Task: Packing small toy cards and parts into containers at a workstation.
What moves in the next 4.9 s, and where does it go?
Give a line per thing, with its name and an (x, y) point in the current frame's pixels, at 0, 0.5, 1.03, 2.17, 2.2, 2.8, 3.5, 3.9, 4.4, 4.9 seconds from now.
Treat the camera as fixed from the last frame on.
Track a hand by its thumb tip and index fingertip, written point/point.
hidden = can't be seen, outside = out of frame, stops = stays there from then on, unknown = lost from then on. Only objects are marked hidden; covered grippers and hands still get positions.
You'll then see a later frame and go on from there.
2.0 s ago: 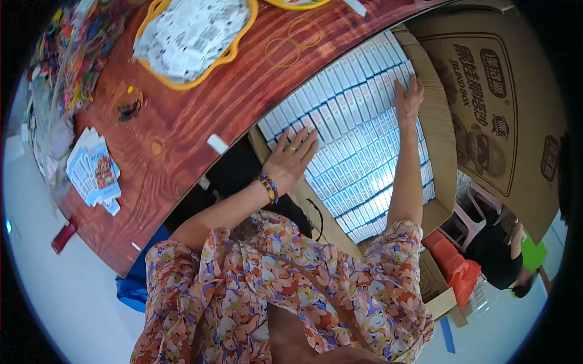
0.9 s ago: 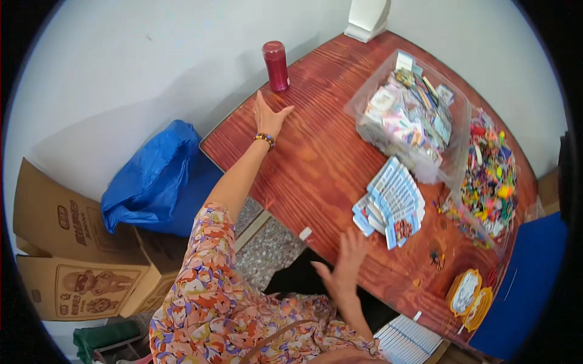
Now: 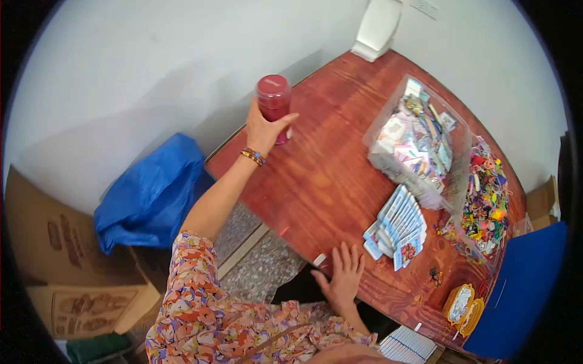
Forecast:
dark red thermos bottle: (276, 111) (226, 243) (215, 255) (218, 259) (217, 259) (203, 270) (210, 353) (171, 330) (153, 335) (167, 345)
red thermos lid: (273, 88) (217, 247) (191, 267) (193, 272) (190, 275) (264, 214) hidden hidden hidden hidden
left hand: (294, 115)/(268, 101) (260, 244)/(235, 222) (252, 257)/(231, 228) (253, 262)/(226, 227) (252, 263)/(224, 225) (243, 285)/(210, 238) (239, 341)/(236, 312) (210, 326)/(189, 322) outside outside
right hand: (316, 273)/(335, 250) (216, 263)/(218, 217) (206, 263)/(203, 234) (220, 273)/(206, 238) (218, 275)/(202, 240) (273, 222)/(283, 184) (299, 263)/(316, 234) stops

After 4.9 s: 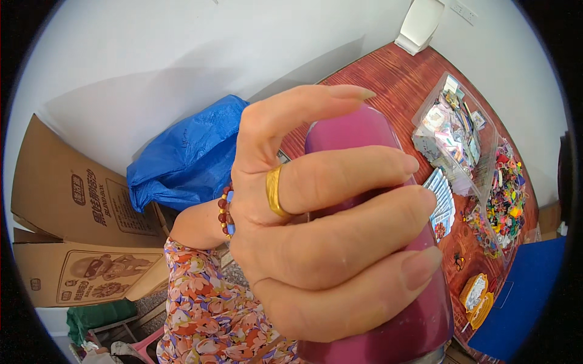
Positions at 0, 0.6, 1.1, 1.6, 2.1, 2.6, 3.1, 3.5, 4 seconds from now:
dark red thermos bottle: (372, 238) (387, 236) (387, 227) hidden hidden hidden hidden hidden outside
left hand: (383, 290)/(400, 263) (398, 296)/(422, 278) (393, 287)/(423, 270) unknown
right hand: (346, 227)/(362, 201) (344, 229)/(360, 201) (342, 229)/(358, 201) (343, 230)/(359, 202) (343, 230)/(359, 203) (344, 230)/(359, 203) (344, 229)/(358, 203) (342, 224)/(355, 201) (338, 228)/(350, 203)

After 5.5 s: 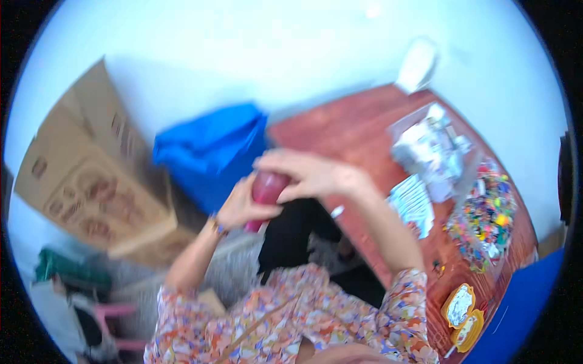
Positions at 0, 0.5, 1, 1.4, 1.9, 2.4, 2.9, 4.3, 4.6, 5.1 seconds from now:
dark red thermos bottle: (262, 202) (296, 173) (330, 162) (360, 115) (356, 111) (362, 116) (362, 116) (360, 118) (355, 107) (345, 102)
red thermos lid: (270, 185) (317, 145) (343, 131) (364, 103) (363, 95) (367, 97) (367, 97) (367, 103) (361, 96) (347, 85)
left hand: (278, 212)/(275, 179) (313, 183)/(310, 146) (345, 173)/(341, 145) (364, 134)/(360, 115) (312, 118)/(301, 128) (320, 129)/(306, 135) (324, 132)/(310, 137) (359, 146)/(355, 141) (352, 127)/(347, 119) (338, 115)/(331, 103)
right hand: (281, 201)/(259, 165) (310, 157)/(306, 112) (334, 154)/(338, 129) (355, 115)/(358, 96) (350, 120)/(354, 101) (353, 101)/(362, 90) (355, 22)/(364, 10) (401, 311)/(407, 311) (390, 312)/(404, 308) (396, 299)/(406, 295)

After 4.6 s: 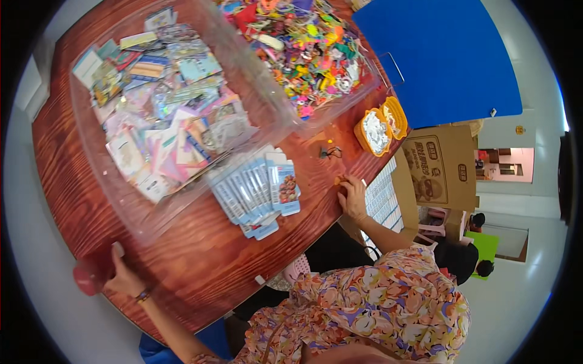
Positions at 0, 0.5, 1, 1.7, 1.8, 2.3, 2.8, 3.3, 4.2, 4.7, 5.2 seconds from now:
dark red thermos bottle: (98, 268) (86, 265) stops
red thermos lid: (88, 277) (67, 275) (73, 282) stops
light blue cartoon toy box: (287, 188) (287, 188) (287, 188) (287, 188) (287, 188) (287, 188) (287, 188) (287, 188) (277, 189) (291, 207) (293, 212)
left hand: (113, 246)/(101, 249) (97, 258)/(82, 265) (223, 278)/(206, 288) (269, 325)/(265, 312) (271, 324)/(266, 311) (277, 317)/(275, 305) (270, 298)/(262, 289) (268, 237)/(253, 232) (268, 195)/(256, 199) (297, 218)/(276, 213) (304, 215)/(281, 216)
right hand: (339, 193)/(342, 182) (331, 189)/(333, 181) (333, 192)/(331, 185) (329, 198)/(327, 196) (331, 195)/(328, 193) (327, 192)/(323, 188) (325, 190)/(318, 185) (323, 187)/(319, 184) (330, 173)/(324, 165) (295, 194)/(284, 194) (305, 206)/(301, 194)

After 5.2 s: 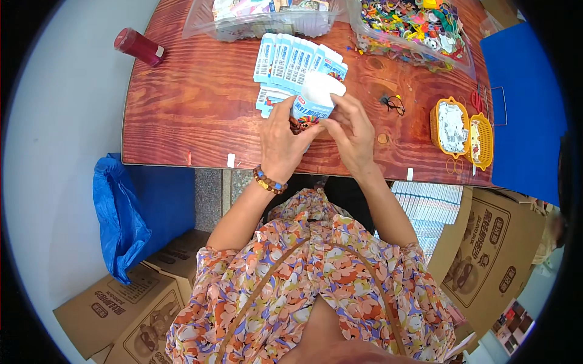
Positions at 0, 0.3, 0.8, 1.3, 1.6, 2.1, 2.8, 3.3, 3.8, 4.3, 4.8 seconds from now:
light blue cartoon toy box: (312, 108) (317, 135) (328, 146) (332, 155) (333, 157) (335, 154) (327, 89) (267, 97) (265, 103) (271, 87) (292, 95)
green cartoon card packet: hidden hidden hidden hidden hidden hidden hidden hidden (299, 1) (295, 22) (320, 74)
left hand: (321, 126)/(296, 97) (312, 136)/(296, 101) (322, 144)/(318, 117) (329, 152)/(322, 120) (329, 152)/(318, 118) (329, 149)/(327, 116) (310, 112)/(272, 72) (285, 111)/(249, 75) (287, 116)/(256, 86) (285, 101)/(253, 74) (310, 109)/(273, 68)
right hand: (329, 119)/(332, 98) (337, 118)/(331, 108) (354, 104)/(343, 104) (348, 125)/(338, 120) (350, 128)/(340, 121) (353, 139)/(346, 117) (343, 83)/(333, 81) (315, 7)/outside outside (321, 4)/outside (346, 67)/(341, 51)

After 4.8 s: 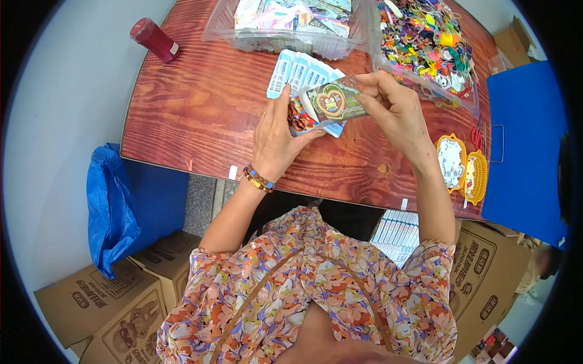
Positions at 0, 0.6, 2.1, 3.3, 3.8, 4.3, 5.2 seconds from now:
light blue cartoon toy box: (303, 116) (324, 116) (367, 116) (358, 124) (356, 147) (393, 167) (420, 165)
green cartoon card packet: (335, 100) (339, 111) (367, 114) hidden hidden (396, 164) (422, 163)
small yellow toy: hidden hidden (427, 69) (368, 128) (383, 152) (394, 170) hidden
left hand: (319, 132)/(289, 87) (330, 134)/(312, 94) (367, 136)/(356, 96) (362, 146)/(350, 102) (358, 165)/(355, 127) (387, 187)/(392, 146) (411, 182)/(417, 144)
right hand: (361, 98)/(359, 81) (348, 126)/(344, 110) (433, 70)/(440, 73) (372, 136)/(368, 122) (350, 159)/(356, 132) (445, 167)/(447, 160) (457, 159)/(454, 158)

